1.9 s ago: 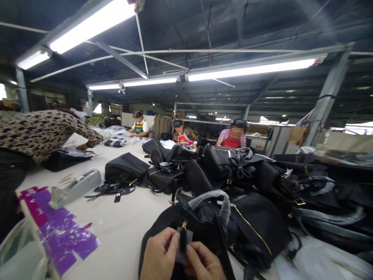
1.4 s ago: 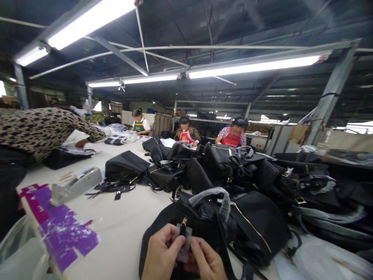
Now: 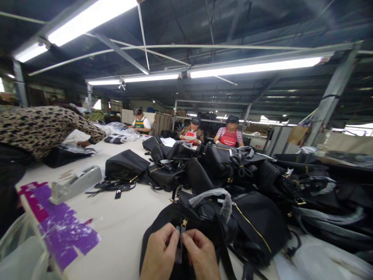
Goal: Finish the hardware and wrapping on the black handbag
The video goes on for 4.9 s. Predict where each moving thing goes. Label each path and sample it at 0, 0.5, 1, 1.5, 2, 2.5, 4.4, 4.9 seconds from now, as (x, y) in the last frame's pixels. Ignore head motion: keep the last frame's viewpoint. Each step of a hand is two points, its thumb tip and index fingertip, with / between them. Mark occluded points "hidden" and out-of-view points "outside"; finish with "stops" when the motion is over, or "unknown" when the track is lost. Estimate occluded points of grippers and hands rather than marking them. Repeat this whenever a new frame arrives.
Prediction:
small translucent wrapping sheet: (180, 246) (181, 241) (182, 233) (183, 235) (178, 243) (177, 244) hidden hidden
left hand: (178, 230)/(177, 246) (180, 228)/(180, 243) (179, 235)/(186, 239) (181, 241)/(189, 232) (179, 244)/(186, 233) (177, 237)/(180, 245) unknown

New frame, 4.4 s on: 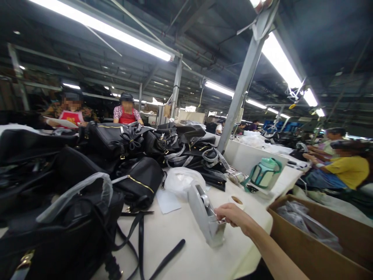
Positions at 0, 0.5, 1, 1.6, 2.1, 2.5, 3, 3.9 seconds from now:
piece of clear tape: (216, 215) (230, 253) (165, 263) outside outside outside outside hidden
right hand: (216, 212)/(218, 219) (228, 244)/(233, 253) unknown

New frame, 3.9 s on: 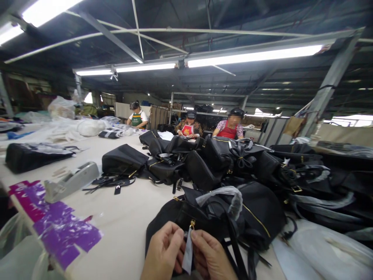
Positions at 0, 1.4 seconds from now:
left hand: (183, 226)/(184, 241) (191, 231)/(187, 242)
right hand: (193, 230)/(191, 245) (197, 234)/(195, 255)

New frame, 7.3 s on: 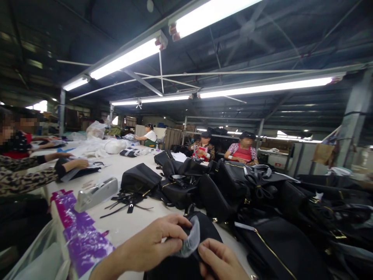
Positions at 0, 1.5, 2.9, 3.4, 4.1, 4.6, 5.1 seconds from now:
black handbag with gold hardware: (186, 253) (194, 254) (210, 260) (210, 256) (211, 260) (214, 264) (214, 263)
left hand: (185, 246)/(193, 257) (180, 220)/(189, 219) (210, 264)/(207, 236) (201, 247)/(202, 251) (202, 261)/(198, 258) (207, 263)/(200, 259) (205, 268)/(199, 266)
right hand: (194, 243)/(199, 263) (211, 229)/(204, 241) (204, 227)/(200, 235) (209, 223)/(210, 239) (207, 254)/(209, 261) (208, 255)/(212, 260) (200, 248)/(204, 257)

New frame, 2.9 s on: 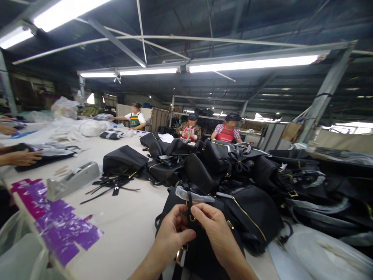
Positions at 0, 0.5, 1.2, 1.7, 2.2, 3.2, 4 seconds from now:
black handbag with gold hardware: (195, 233) (195, 229) (196, 232) (199, 234) (198, 234) (198, 235) (203, 239)
left hand: (195, 236)/(192, 211) (187, 222)/(187, 225) (187, 234)/(184, 232) (192, 235)/(186, 232) (190, 239)/(185, 237) (191, 232)/(188, 235) (189, 240)/(182, 230)
right hand: (190, 205)/(186, 213) (195, 200)/(196, 214) (192, 229)/(194, 234) (193, 228)/(197, 231) (186, 224)/(189, 230) (190, 221)/(193, 233) (199, 238)/(204, 258)

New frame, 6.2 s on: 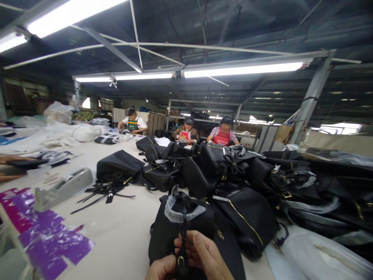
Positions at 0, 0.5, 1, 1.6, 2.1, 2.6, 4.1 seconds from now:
black handbag with gold hardware: (194, 241) (194, 242) (196, 247) (197, 243) (197, 240) (190, 242) (198, 231)
right hand: (195, 233)/(180, 240) (186, 215)/(179, 218) (187, 220)/(179, 225) (185, 227)/(178, 224) (184, 220)/(181, 218) (194, 208)/(189, 208) (192, 196)/(190, 180)

